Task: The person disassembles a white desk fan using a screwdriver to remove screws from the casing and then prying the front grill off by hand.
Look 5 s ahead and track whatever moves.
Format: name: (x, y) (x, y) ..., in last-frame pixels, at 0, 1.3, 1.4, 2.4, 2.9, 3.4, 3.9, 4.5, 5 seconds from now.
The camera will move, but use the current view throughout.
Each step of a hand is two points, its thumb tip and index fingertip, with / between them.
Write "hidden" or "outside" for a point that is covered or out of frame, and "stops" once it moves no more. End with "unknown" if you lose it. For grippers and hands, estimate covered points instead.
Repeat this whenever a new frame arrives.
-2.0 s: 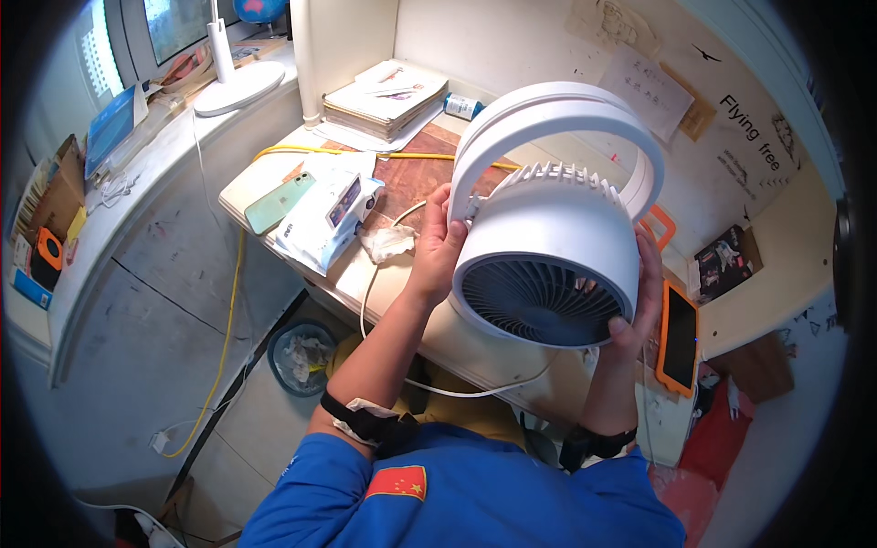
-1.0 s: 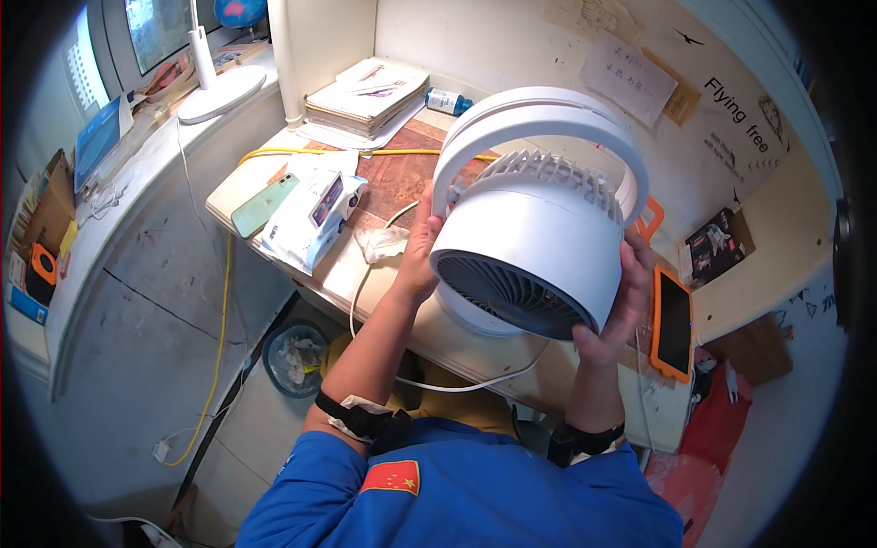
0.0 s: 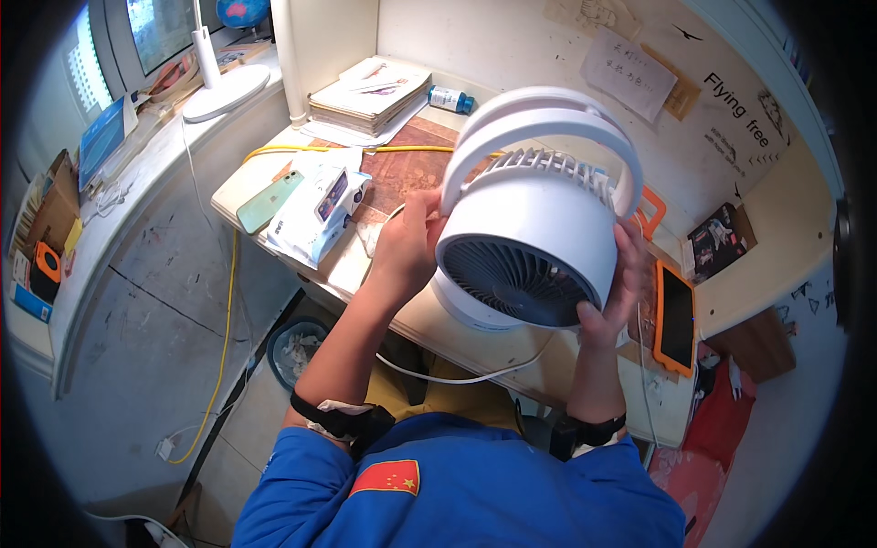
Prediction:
white desk fan: (530, 227) (514, 225) (513, 223) (511, 216) (512, 216) (499, 213) stops
left hand: (450, 219)/(439, 200) (420, 200)/(442, 176) (417, 199)/(439, 177) (407, 195)/(433, 177) (422, 199)/(413, 212) (424, 227)/(426, 214) (474, 262)/(455, 221) (473, 262)/(474, 229) (468, 260)/(472, 230)
right hand: (577, 306)/(613, 226) (571, 279)/(602, 207) (570, 274)/(599, 205) (591, 209)/(601, 179) (589, 209)/(599, 179) (580, 203)/(595, 170) (579, 215)/(597, 193) (600, 229)/(592, 199) (591, 208)/(592, 188)

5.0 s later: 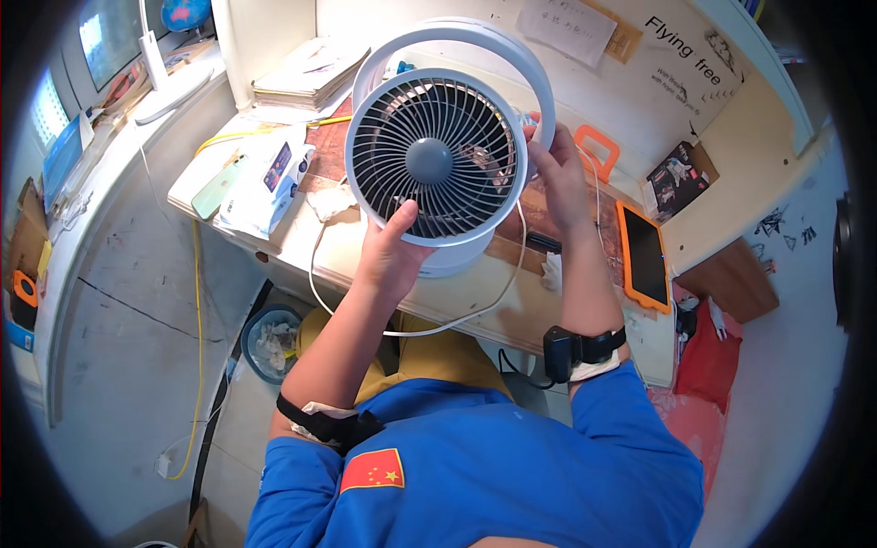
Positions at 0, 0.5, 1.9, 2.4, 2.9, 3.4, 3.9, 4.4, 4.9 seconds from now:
left hand: (410, 204)/(415, 180) (405, 204)/(421, 184) (411, 193)/(426, 170) (421, 189)/(432, 166) (421, 192)/(427, 165) (426, 196)/(424, 165) (422, 195)/(427, 166) (393, 204)/(340, 167) (448, 220)/(447, 122)
right hand: (531, 141)/(531, 123) (521, 200)/(526, 128) (514, 188)/(519, 134) (514, 187)/(523, 128) (522, 175)/(533, 121) (505, 191)/(527, 117) (533, 181)/(525, 120) (541, 143)/(512, 129) (529, 152)/(508, 137)

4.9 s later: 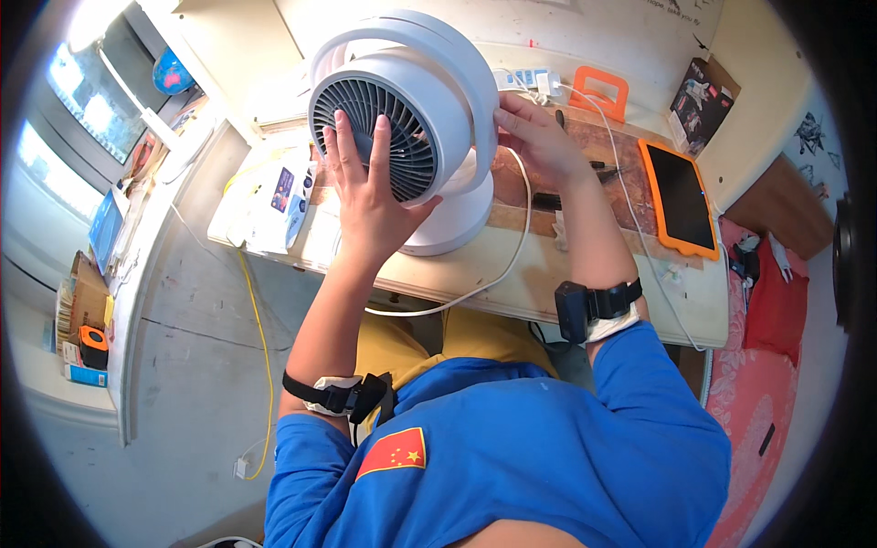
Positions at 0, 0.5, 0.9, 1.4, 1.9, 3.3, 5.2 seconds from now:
white desk fan: (406, 132) (403, 130) (429, 130) (459, 127) (450, 132) (464, 125) (465, 127)
left hand: (434, 201)/(383, 115) (300, 140)/(337, 121) (337, 170)/(354, 142) (479, 262)/(422, 206) (432, 207)/(404, 167) (461, 196)/(409, 140) (456, 186)/(423, 148)
right hand: (491, 113)/(473, 103) (430, 208)/(504, 141) (512, 127)/(511, 102) (514, 61)/(483, 79) (484, 232)/(483, 213) (505, 125)/(516, 98) (522, 139)/(519, 118)

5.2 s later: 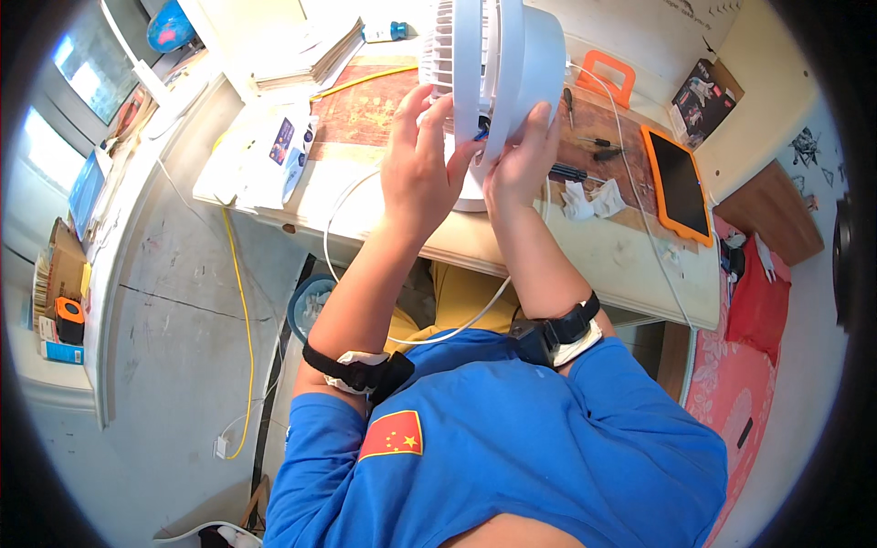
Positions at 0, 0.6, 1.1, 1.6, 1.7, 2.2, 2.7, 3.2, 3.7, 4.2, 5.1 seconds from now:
left hand: (476, 142)/(449, 98) (479, 134)/(450, 98) (485, 149)/(484, 139) (485, 142)/(455, 105) (490, 142)/(455, 105) (480, 147)/(456, 115) stops
right hand: (545, 104)/(539, 86) (548, 105)/(539, 83) (555, 105)/(545, 87) (556, 100)/(544, 83) (555, 100)/(543, 83) (552, 106)/(546, 88) (553, 109)/(546, 91) (551, 105)/(549, 88) (538, 109)/(549, 94) (504, 135)/(560, 105) (496, 131)/(548, 105)

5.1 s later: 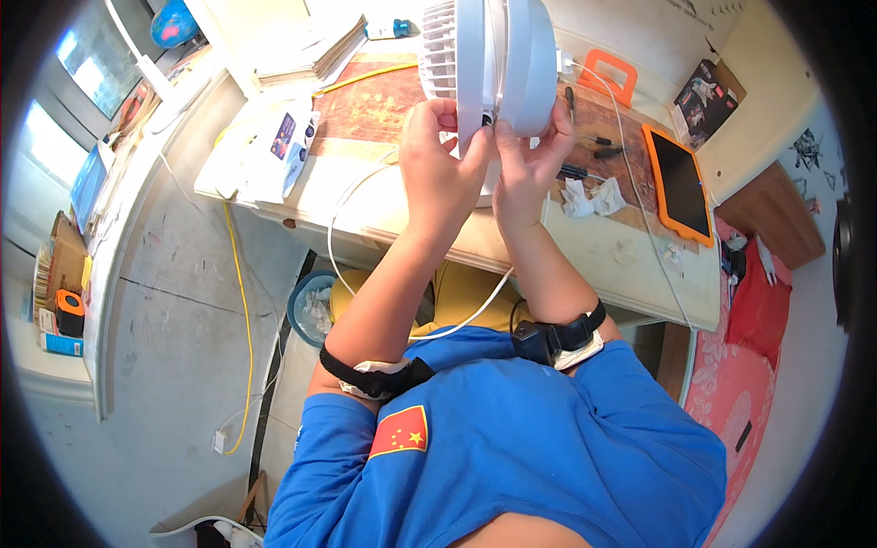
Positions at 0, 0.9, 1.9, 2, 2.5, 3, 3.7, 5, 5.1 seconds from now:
left hand: (485, 134)/(460, 114) (490, 139)/(458, 114) (482, 139)/(459, 110) (480, 140)/(460, 111) (484, 141)/(466, 110) (475, 148)/(464, 108) (470, 141)/(465, 106) (485, 167)/(440, 126) (489, 166)/(454, 132)
right hand: (496, 128)/(548, 103) (541, 93)/(541, 87) (492, 133)/(514, 121) (494, 132)/(511, 120) (509, 135)/(511, 119) (487, 145)/(515, 117) (496, 133)/(527, 108) (557, 98)/(526, 83) (556, 99)/(525, 85)

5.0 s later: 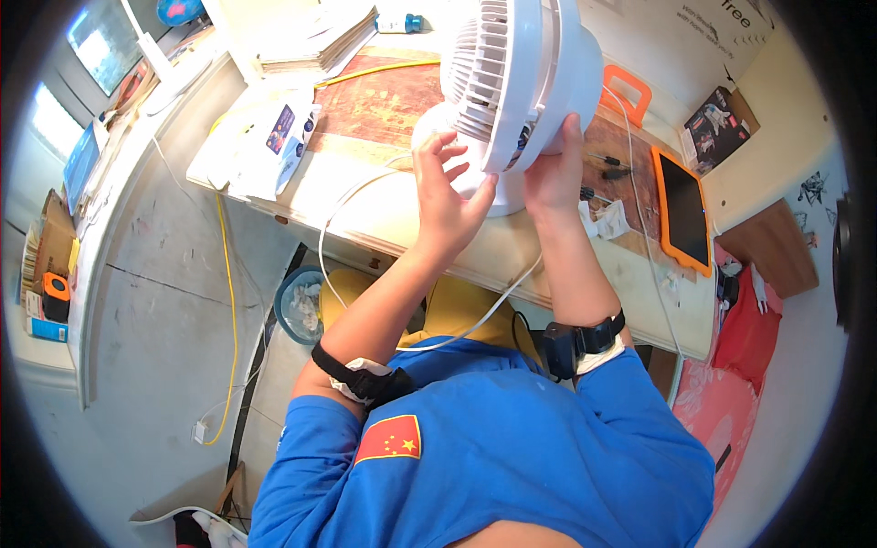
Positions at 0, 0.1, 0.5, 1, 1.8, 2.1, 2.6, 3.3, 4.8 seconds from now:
white desk fan: (519, 89) (519, 88) (521, 90) (512, 93) (512, 96) (514, 95) (511, 98) (500, 98) (500, 98)
left hand: (493, 179)/(450, 132) (496, 178)/(464, 140) (503, 177)/(496, 152) (497, 173)/(498, 151) (499, 174)/(495, 155) (486, 178)/(478, 153) (492, 220)/(496, 176) (473, 222)/(483, 202) (470, 226)/(477, 212)
right hand: (576, 115)/(543, 95) (576, 117)/(542, 96) (575, 119)/(541, 96) (566, 116)/(546, 100) (567, 120)/(540, 102) (573, 123)/(537, 103) (551, 139)/(532, 115) (642, 141)/(633, 127) (596, 193)/(591, 181)

